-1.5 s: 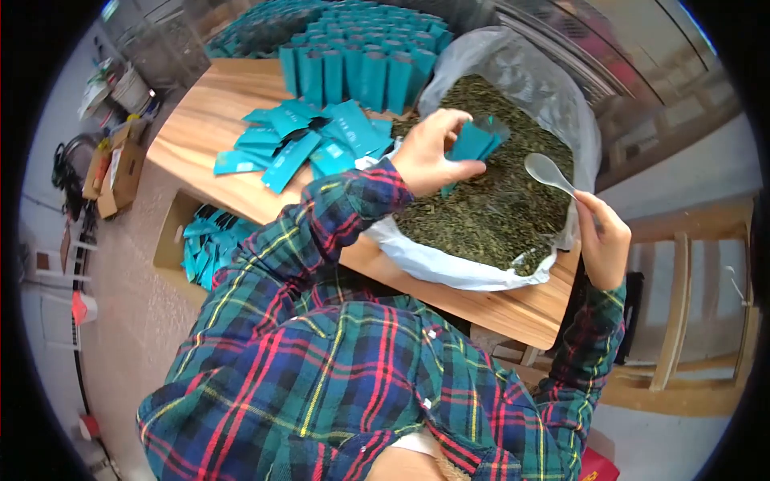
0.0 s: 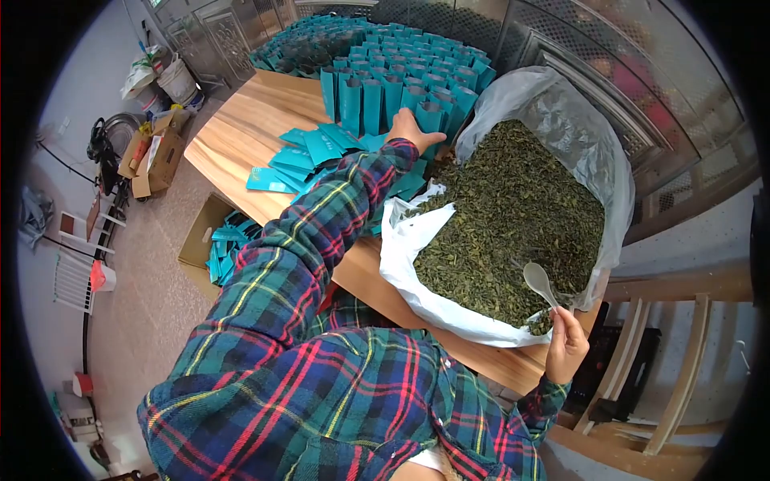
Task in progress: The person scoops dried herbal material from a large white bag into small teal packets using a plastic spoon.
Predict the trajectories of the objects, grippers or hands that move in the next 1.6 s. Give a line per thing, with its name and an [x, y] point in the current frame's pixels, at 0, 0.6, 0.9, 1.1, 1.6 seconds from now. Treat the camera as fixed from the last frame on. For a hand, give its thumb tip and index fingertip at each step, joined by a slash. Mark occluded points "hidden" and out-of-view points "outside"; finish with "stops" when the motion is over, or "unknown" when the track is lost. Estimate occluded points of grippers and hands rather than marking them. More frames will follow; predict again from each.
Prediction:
translucent plastic spoon: [540, 284] [540, 284] [533, 281] [526, 278] [526, 274]
teal packet: hidden hidden [327, 183] [329, 182] [364, 220]
left hand: [442, 137]/[409, 120] [348, 162]/[353, 151] [326, 202]/[315, 178] [328, 204]/[313, 177] [374, 237]/[374, 185]

